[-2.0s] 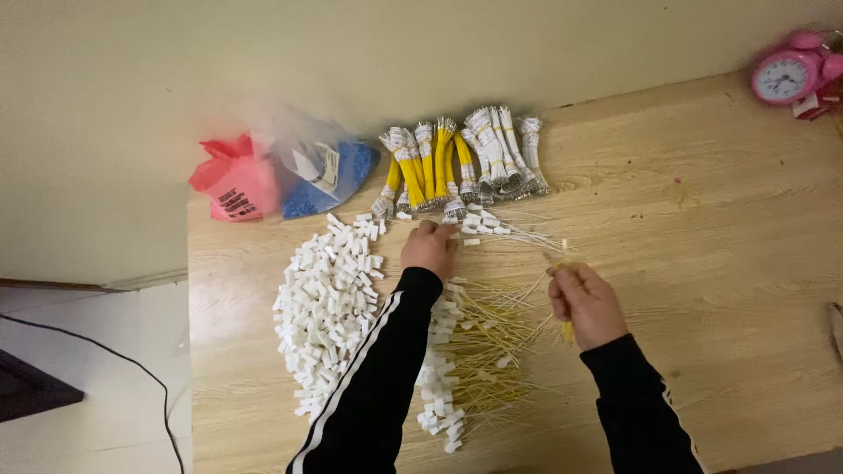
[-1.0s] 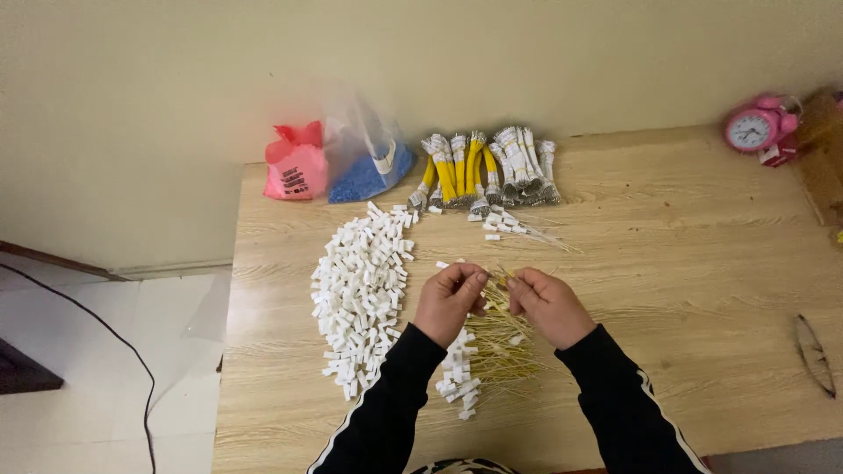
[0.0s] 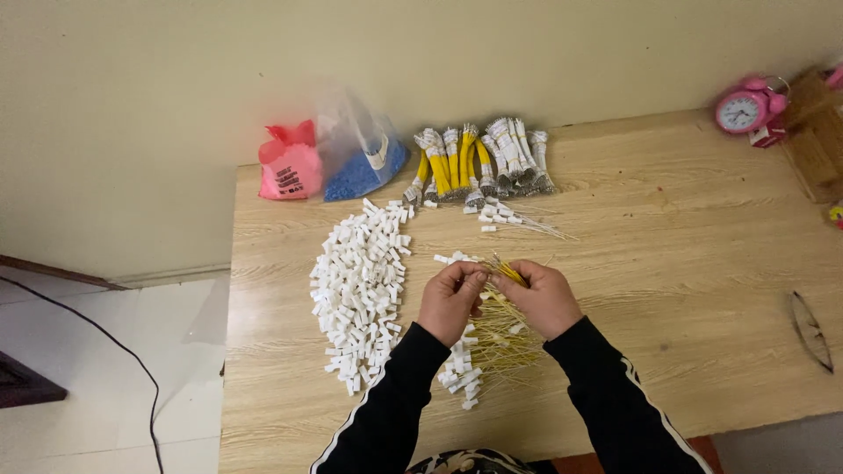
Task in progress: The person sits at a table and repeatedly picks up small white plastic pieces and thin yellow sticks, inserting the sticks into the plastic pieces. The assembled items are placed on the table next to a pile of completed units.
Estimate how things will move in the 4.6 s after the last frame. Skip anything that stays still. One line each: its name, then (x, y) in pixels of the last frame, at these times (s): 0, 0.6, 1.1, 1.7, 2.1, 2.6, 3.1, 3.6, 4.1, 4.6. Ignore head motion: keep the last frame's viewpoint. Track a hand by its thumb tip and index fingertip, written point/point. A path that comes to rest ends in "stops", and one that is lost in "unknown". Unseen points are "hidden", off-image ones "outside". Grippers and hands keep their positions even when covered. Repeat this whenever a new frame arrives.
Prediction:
bunch of thin yellow wires: (511, 273) (521, 272) (522, 277) (520, 277) (518, 253) (600, 259) (533, 237) (518, 248) (517, 251) (520, 267)
white plastic connector with wire: (479, 270) (478, 271) (490, 278) (493, 281) (488, 267) hidden hidden hidden hidden hidden
white plastic connector with wire: (489, 228) (489, 228) (489, 228) (489, 228) (489, 228) (490, 226) (478, 235) (484, 254) (484, 261) (489, 264)
left hand: (484, 274)/(487, 274) (470, 272)/(473, 262) (480, 274)/(487, 271) (484, 275)/(488, 276) (482, 263)/(482, 262) (490, 240)/(483, 229) (483, 243)/(483, 232) (487, 255)/(488, 251) (488, 265)/(488, 265) (488, 268)/(490, 268)
right hand: (496, 279)/(496, 278) (506, 275)/(511, 270) (507, 282)/(513, 275) (505, 280)/(514, 284) (516, 260)/(514, 264) (607, 221)/(597, 225) (523, 245)/(527, 250) (505, 254)/(505, 250) (509, 257)/(509, 267) (507, 271)/(509, 268)

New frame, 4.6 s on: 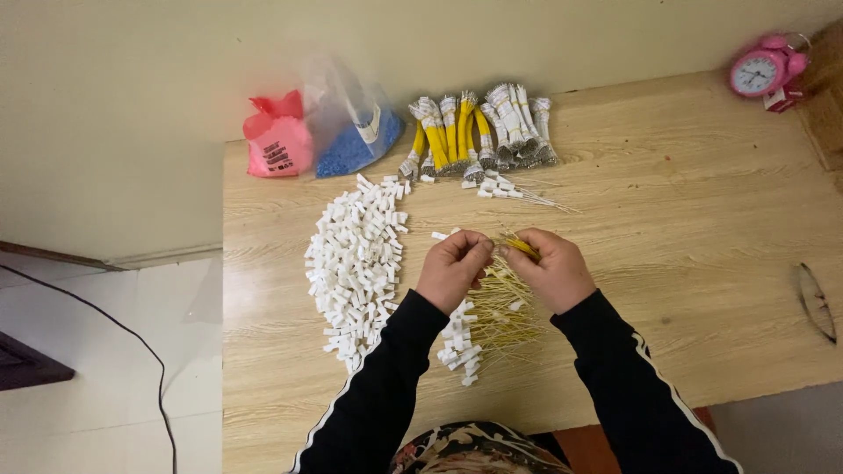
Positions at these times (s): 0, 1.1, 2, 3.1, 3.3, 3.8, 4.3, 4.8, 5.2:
bunch of thin yellow wires: (520, 246) (522, 245) (512, 246) (552, 214) (537, 217) (511, 228) (505, 240) (513, 245) (517, 241)
white plastic connector with wire: hidden hidden hidden hidden (477, 206) (483, 226) (483, 241) stops
left hand: (487, 248)/(489, 248) (479, 252)/(481, 242) (487, 257)/(485, 250) (479, 208)/(478, 200) (477, 214)/(473, 208) (486, 235)/(489, 229) (484, 245)/(488, 250) (481, 247)/(486, 251) (478, 249)/(480, 238)
right hand: (506, 251)/(508, 248) (514, 251)/(515, 247) (505, 256)/(507, 255) (555, 214)/(549, 222) (542, 221)/(536, 224) (512, 233)/(511, 241) (502, 244)/(501, 250) (499, 252)/(503, 247) (509, 250)/(508, 247)

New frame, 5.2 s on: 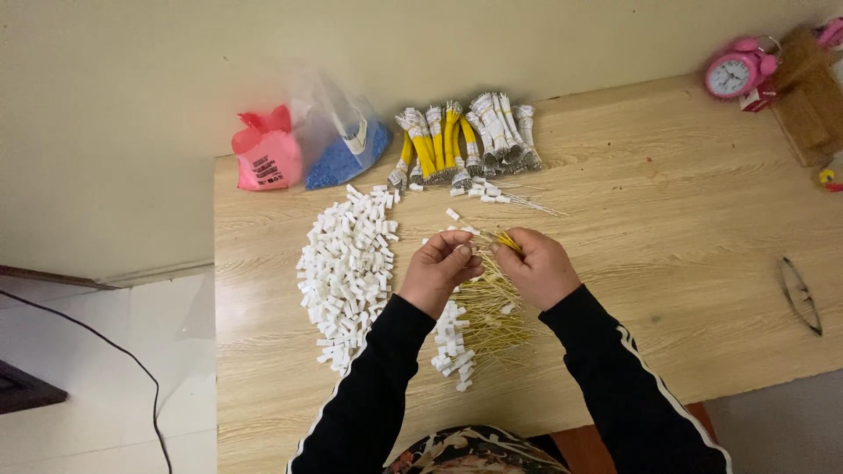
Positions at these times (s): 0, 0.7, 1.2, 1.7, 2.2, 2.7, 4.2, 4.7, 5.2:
bunch of thin yellow wires: (507, 241) (509, 245) (510, 245) (510, 245) (501, 247) (574, 212) (500, 243) (502, 255) (511, 249)
right hand: (499, 250)/(499, 248) (494, 251)/(500, 246) (493, 251)/(500, 248) (495, 253)/(502, 256) (495, 254)/(496, 253) (561, 207)/(556, 207) (498, 245)/(497, 261) (486, 261)/(488, 257) (500, 252)/(503, 248)

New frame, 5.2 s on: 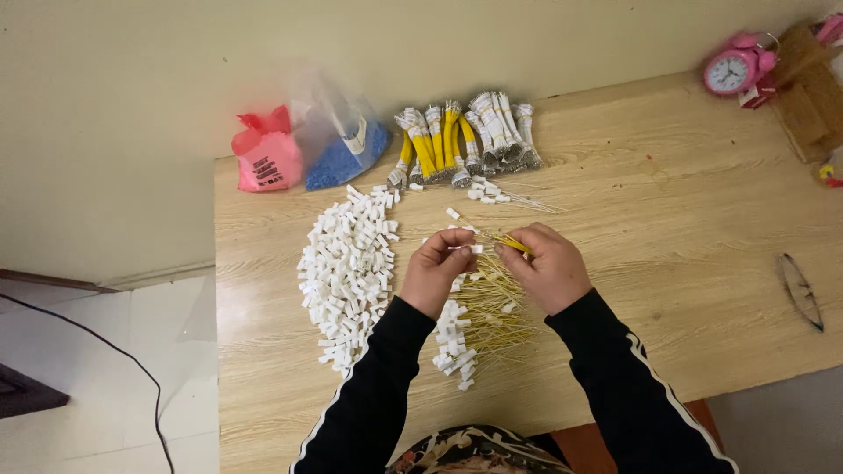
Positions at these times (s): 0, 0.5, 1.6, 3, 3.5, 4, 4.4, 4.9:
white plastic connector with wire: hidden hidden hidden (470, 225) (480, 245) (481, 250) (476, 251) (485, 255)
left hand: (469, 252)/(469, 236) (471, 252)/(469, 236) (475, 245)/(475, 236) (473, 232)/(472, 215) (478, 250)/(482, 248) (480, 253)/(483, 249) (468, 244)/(476, 243) (477, 248)/(479, 247)

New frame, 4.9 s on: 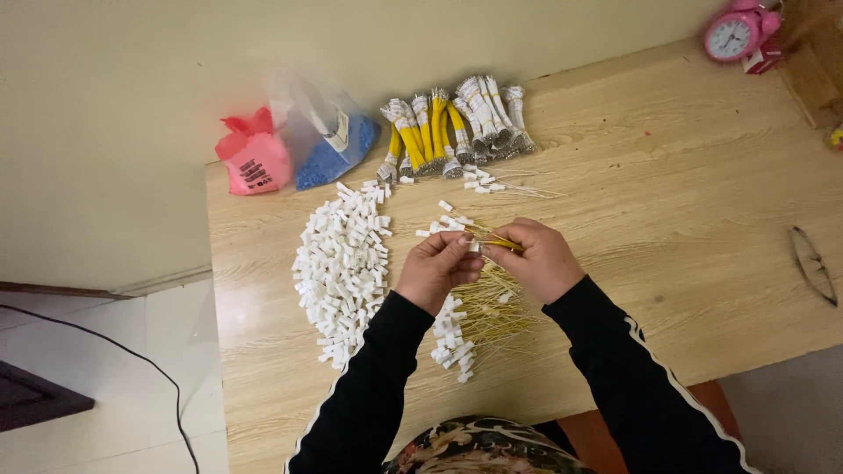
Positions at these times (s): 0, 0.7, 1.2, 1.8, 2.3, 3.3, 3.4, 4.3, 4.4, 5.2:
bunch of thin yellow wires: (502, 242) (493, 232) (544, 199) (539, 209) (532, 218) (488, 251) (490, 247) (496, 246) (496, 246) (487, 243)
white plastic connector with wire: hidden hidden hidden hidden (474, 203) (461, 246) (458, 245) (465, 251) stops
left hand: (465, 239)/(469, 238) (466, 229)/(466, 233) (463, 234)/(461, 233) (481, 200)/(480, 194) (481, 209)/(478, 201) (463, 247)/(466, 245) (454, 247)/(460, 239) (460, 254)/(460, 239) (461, 254)/(461, 239) (470, 254)/(467, 240)
right hand: (488, 249)/(490, 243) (486, 240)/(490, 235) (535, 196)/(524, 202) (535, 209)/(533, 219) (522, 223)/(523, 230) (474, 255)/(478, 247) (481, 251)/(484, 245) (485, 250)/(490, 247) stops

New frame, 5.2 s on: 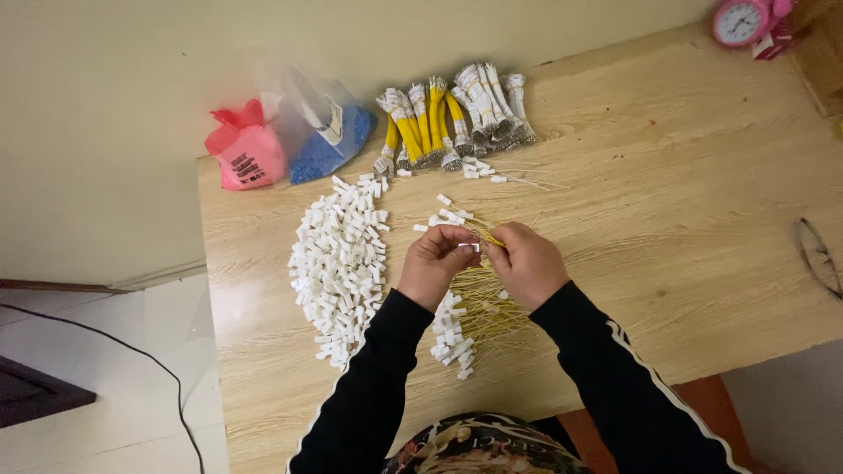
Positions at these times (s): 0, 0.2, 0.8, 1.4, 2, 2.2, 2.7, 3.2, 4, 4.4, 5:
bunch of thin yellow wires: (489, 237) (488, 233) (568, 204) (524, 209) (499, 246) (496, 245) (507, 248) (516, 253) (516, 259) (514, 257) (501, 244)
white plastic connector with wire: hidden hidden (497, 183) (489, 202) (479, 239) (473, 236) (475, 242) (463, 249) (478, 255) stops
left hand: (471, 249)/(468, 235) (474, 246)/(471, 232) (498, 195)/(492, 181) (484, 204)/(487, 198) (477, 239)/(480, 233) (470, 238)/(475, 235) (473, 244)/(476, 242) (475, 253)/(472, 239) (472, 254)/(475, 238) stops
right hand: (486, 247)/(492, 242) (487, 244)/(493, 247) (570, 198)/(559, 206) (522, 209)/(521, 215) (500, 243)/(496, 263) (493, 245)/(491, 259) (501, 253)/(499, 257) (498, 259)/(501, 256) (496, 265)/(502, 258) (495, 266)/(503, 256) (497, 254)/(503, 253)

